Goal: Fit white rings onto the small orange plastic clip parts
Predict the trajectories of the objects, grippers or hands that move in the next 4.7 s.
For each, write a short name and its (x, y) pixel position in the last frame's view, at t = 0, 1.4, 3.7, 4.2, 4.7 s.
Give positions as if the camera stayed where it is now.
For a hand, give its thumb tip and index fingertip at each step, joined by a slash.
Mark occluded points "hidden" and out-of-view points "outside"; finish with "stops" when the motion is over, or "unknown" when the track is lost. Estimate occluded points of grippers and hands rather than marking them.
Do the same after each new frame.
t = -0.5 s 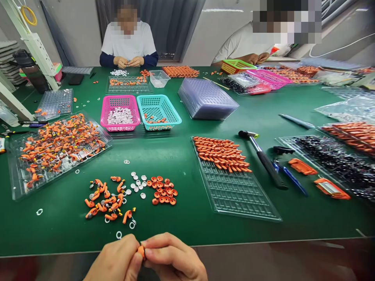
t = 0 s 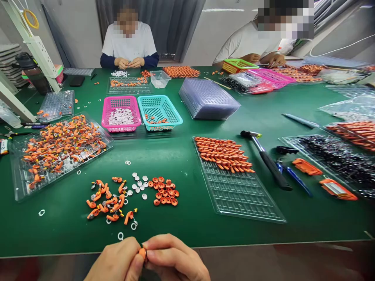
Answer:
orange hook-shaped plastic part: (142, 253) (146, 263) hidden (214, 157) hidden
left hand: (142, 257)/(141, 274) (149, 271)/outside unknown
right hand: (148, 263)/(146, 259) (153, 270)/(147, 270) unknown

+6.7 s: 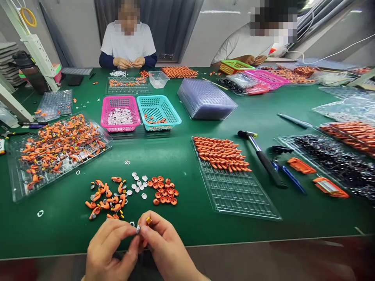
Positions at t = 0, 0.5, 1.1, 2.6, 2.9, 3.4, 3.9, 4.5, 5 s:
orange hook-shaped plastic part with yellow tab: (144, 229) (142, 228) (156, 235) (153, 235) (153, 236) (153, 242) (156, 249) (175, 228) (177, 223)
small white disc: (144, 196) (144, 196) (144, 196) (144, 236) (144, 238) (146, 246) (146, 249) (169, 230) (172, 224)
round orange cap: (156, 201) (156, 201) (156, 201) (156, 201) (156, 201) (156, 201) (156, 201) (156, 201) (149, 197)
left hand: (134, 234)/(139, 235) (131, 228)/(137, 233) (128, 228)/(132, 238) (144, 239)/(151, 235) (143, 239)/(150, 236) (144, 251)/(143, 245) unknown
right hand: (141, 226)/(142, 233) (142, 224)/(142, 233) (152, 227)/(156, 236) (150, 236)/(154, 245) (150, 238)/(154, 246) (149, 247)/(151, 252) (149, 250)/(151, 252) (170, 229)/(174, 235) (174, 221)/(176, 228)

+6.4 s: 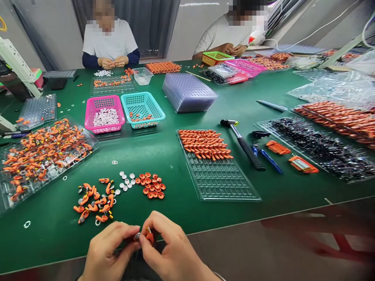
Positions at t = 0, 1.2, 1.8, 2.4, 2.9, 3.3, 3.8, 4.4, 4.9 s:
orange hook-shaped plastic part with yellow tab: (148, 237) (147, 241) (136, 241) (137, 246) (142, 252) (143, 251) (143, 254) (140, 253) (143, 246)
round orange cap: (135, 238) (139, 247) (134, 242) hidden hidden hidden hidden hidden hidden
left hand: (135, 239)/(142, 232) (139, 246)/(143, 245) (142, 247)/(137, 239) (145, 254)/(141, 241) (140, 249)/(137, 254) (133, 251)/(139, 249) (129, 253)/(140, 249) (135, 252)/(136, 240) (135, 251)/(145, 246)
right hand: (144, 236)/(147, 244) (133, 245)/(144, 246) (142, 245)/(137, 246) (141, 246)/(138, 247) (147, 257)/(138, 243) (146, 257)/(139, 244) (144, 256)/(140, 245) (140, 260)/(140, 245) (141, 256)/(147, 234)

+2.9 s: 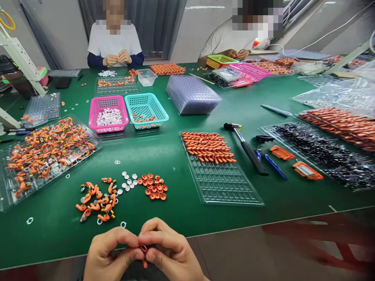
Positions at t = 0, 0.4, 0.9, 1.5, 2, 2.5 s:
orange hook-shaped plastic part with yellow tab: (144, 251) (145, 251) (145, 254) (142, 253) (146, 246) (139, 237)
left hand: (142, 248)/(139, 254) (135, 250)/(142, 249) (131, 252)/(142, 249) (137, 251)/(139, 239) (137, 250)/(147, 246) (135, 250)/(135, 241)
right hand: (150, 256)/(140, 242) (148, 256)/(142, 244) (146, 256)/(142, 244) (143, 260)/(143, 244) (144, 255)/(149, 234) (140, 243)/(142, 230)

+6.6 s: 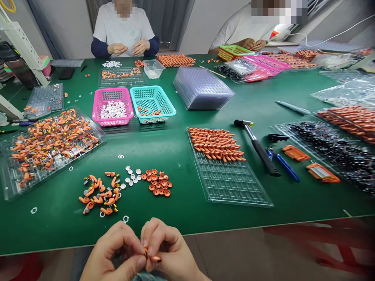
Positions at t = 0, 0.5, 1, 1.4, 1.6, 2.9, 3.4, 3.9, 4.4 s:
orange hook-shaped plastic part with yellow tab: (151, 257) (141, 251) (140, 243) (140, 241) (139, 238) (140, 239) (139, 242) (140, 246) (141, 252)
left hand: (146, 256)/(142, 259) (139, 248)/(146, 241) (133, 241)/(140, 241) (134, 241)/(141, 240) (134, 239)/(141, 242) (143, 240)/(139, 250) (140, 242)/(135, 266) unknown
right hand: (146, 274)/(154, 256) (142, 260)/(144, 248) (157, 249)/(143, 246) (157, 254)/(141, 244) (157, 248)/(140, 237) (143, 245)/(143, 238) (144, 247)/(139, 240) (146, 254)/(140, 247) (147, 257)/(141, 253)

